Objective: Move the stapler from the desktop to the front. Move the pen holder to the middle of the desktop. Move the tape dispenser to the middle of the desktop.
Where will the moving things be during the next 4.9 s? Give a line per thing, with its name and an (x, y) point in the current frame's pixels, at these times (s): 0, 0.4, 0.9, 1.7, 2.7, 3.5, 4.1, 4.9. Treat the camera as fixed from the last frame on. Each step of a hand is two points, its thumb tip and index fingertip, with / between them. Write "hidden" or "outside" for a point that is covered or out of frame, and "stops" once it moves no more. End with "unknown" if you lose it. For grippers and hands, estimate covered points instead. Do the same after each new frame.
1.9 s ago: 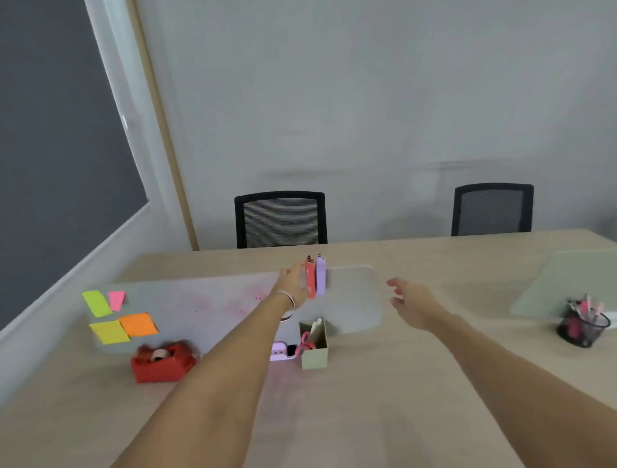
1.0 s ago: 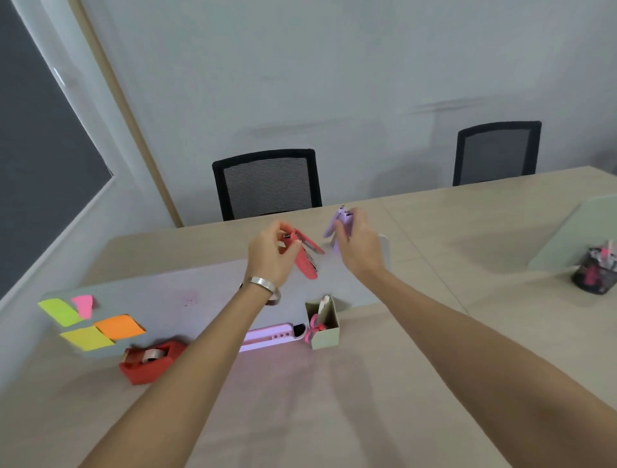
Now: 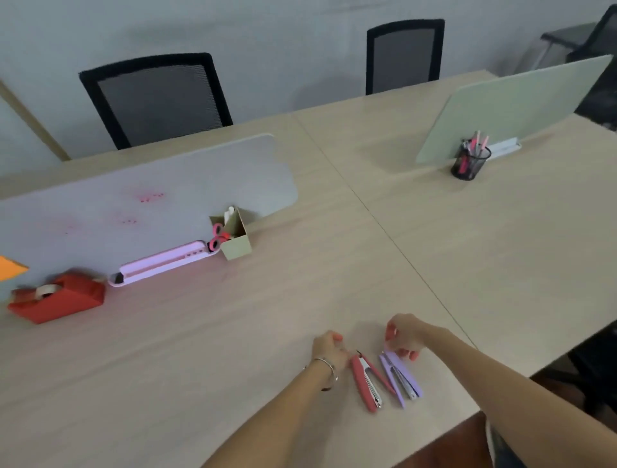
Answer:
pale green pen holder with scissors: (232, 236) (232, 236) (244, 235) (369, 300) hidden (356, 307) stops
red tape dispenser: (58, 298) (58, 298) (58, 298) (58, 298) (58, 298) (137, 294) (305, 279) (307, 275)
left hand: (345, 348)/(343, 341) (212, 268)/(218, 268) (224, 233)/(236, 233) (350, 303)/(359, 310) (20, 333)/(37, 330) (96, 303)/(106, 299) (267, 274)/(271, 282) (183, 288)/(192, 277)
right hand: (392, 346)/(393, 343) (290, 252)/(293, 258) (263, 229)/(265, 235) (393, 302)/(393, 313) (116, 296)/(119, 281) (132, 298)/(142, 270) (310, 286)/(316, 262) (256, 265)/(257, 249)

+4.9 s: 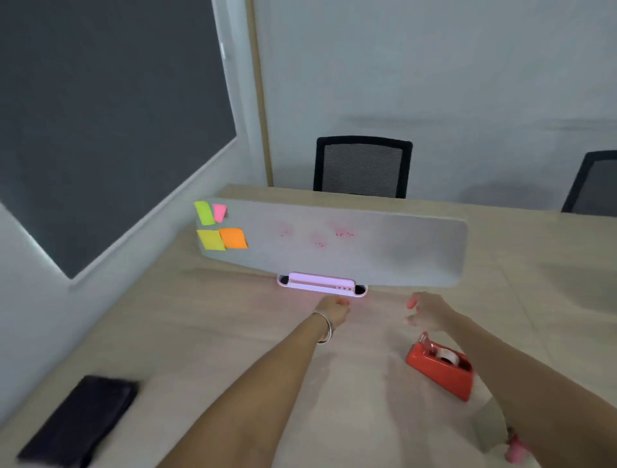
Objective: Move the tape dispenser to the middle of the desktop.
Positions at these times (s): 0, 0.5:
left hand: (346, 310)/(355, 305) (132, 362)/(140, 357)
right hand: (408, 323)/(411, 309) (214, 347)/(216, 340)

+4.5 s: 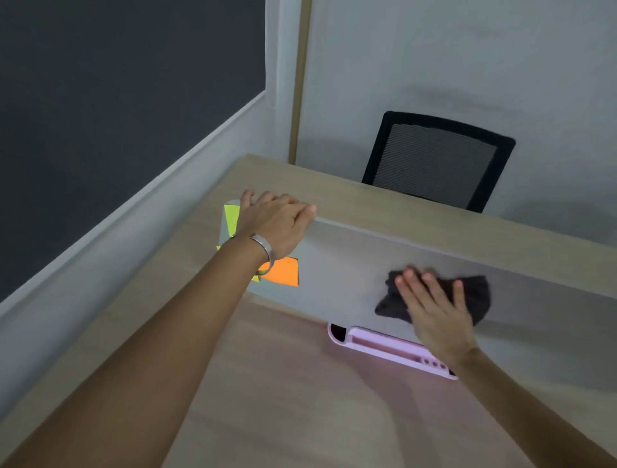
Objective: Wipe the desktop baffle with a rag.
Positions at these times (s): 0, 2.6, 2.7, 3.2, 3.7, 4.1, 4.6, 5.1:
dark rag: (434, 298) (531, 299) (525, 289) (422, 266) (533, 445) outside outside outside
left hand: (310, 205)/(313, 211) (409, 236)/(402, 214) (387, 236)/(381, 205) (296, 296)/(300, 257) (499, 413)/(487, 384) outside outside outside
right hand: (425, 303)/(403, 272) (552, 282)/(595, 295) (511, 263)/(538, 249) (397, 256)/(398, 225) (540, 392)/(522, 341) outside/(526, 413) outside outside

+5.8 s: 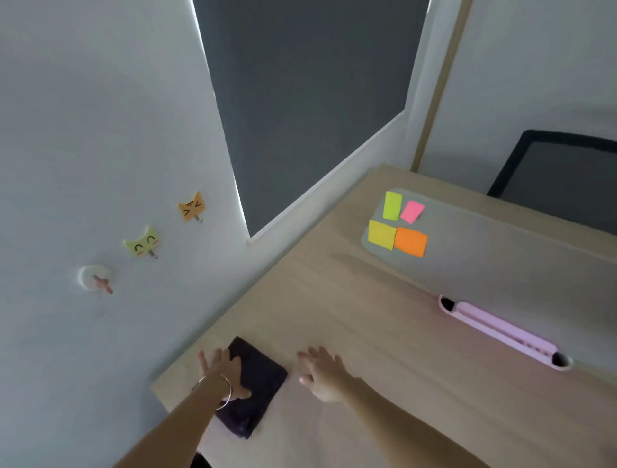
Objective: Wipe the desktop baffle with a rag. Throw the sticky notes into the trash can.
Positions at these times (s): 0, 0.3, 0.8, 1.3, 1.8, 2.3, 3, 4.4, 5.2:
dark rag: (249, 386) (243, 368) stops
lime green sticky note: (392, 206) (392, 206) (391, 204) (372, 233) (377, 230) (376, 229) (323, 276) outside outside
pink sticky note: (412, 211) (412, 211) (412, 211) (414, 231) (405, 251) (417, 250) (386, 270) outside hidden
yellow sticky note: (382, 234) (382, 234) (382, 234) (382, 234) (389, 235) (386, 237) (338, 285) outside hidden
orange sticky note: (411, 242) (411, 242) (411, 242) (411, 242) (408, 242) (412, 245) (372, 278) outside hidden
left hand: (252, 392)/(239, 356) (328, 287)/(322, 285) (396, 211)/(395, 211) (375, 238)/(373, 241) (381, 237)/(379, 236) (381, 235)/(382, 231) (329, 275)/(332, 280) outside (138, 456)/(145, 448)
right hand: (304, 372)/(302, 349) (404, 315)/(398, 308) (421, 241)/(421, 242) (408, 230)/(405, 231) (400, 247)/(401, 252) (413, 252)/(415, 256) (386, 277)/(393, 289) outside (194, 438)/(193, 436)

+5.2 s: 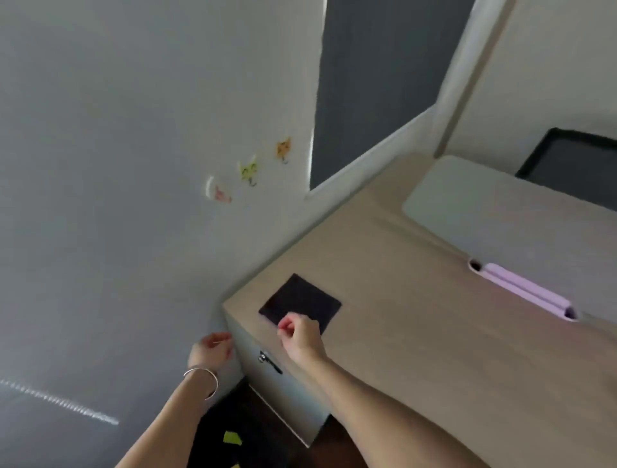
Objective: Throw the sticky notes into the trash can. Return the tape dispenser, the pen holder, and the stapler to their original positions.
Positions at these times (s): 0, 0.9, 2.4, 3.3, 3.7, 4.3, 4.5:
red tape dispenser: hidden outside (443, 249) stops
left hand: (228, 347)/(232, 343) outside (433, 246)/(430, 239) outside outside outside outside
right hand: (282, 332)/(280, 332) outside (456, 249)/(463, 239) outside outside outside outside

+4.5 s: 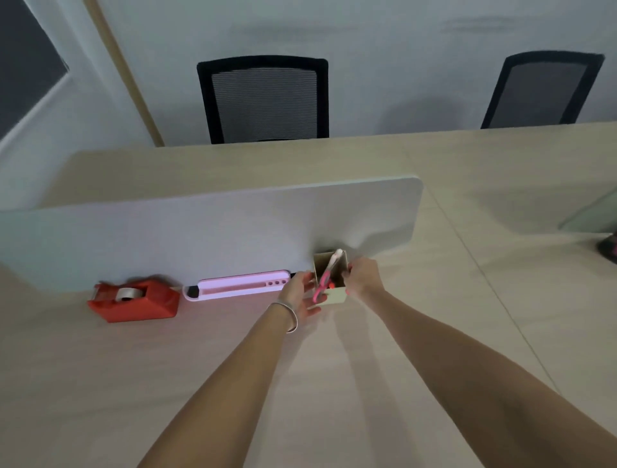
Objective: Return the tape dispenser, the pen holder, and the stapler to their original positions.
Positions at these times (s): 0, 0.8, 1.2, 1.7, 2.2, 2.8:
red stapler: outside outside outside (429, 464) (316, 186) (329, 201)
purple stapler: outside outside outside outside (427, 255) (357, 181)
left hand: (313, 277)/(323, 280) (405, 420)/(411, 424) outside (411, 427)/(413, 420) (300, 176)/(290, 159) (321, 179)/(327, 172)
right hand: (348, 271)/(348, 277) (475, 358)/(471, 364) outside outside (417, 251)/(402, 263) (348, 183)/(354, 182)

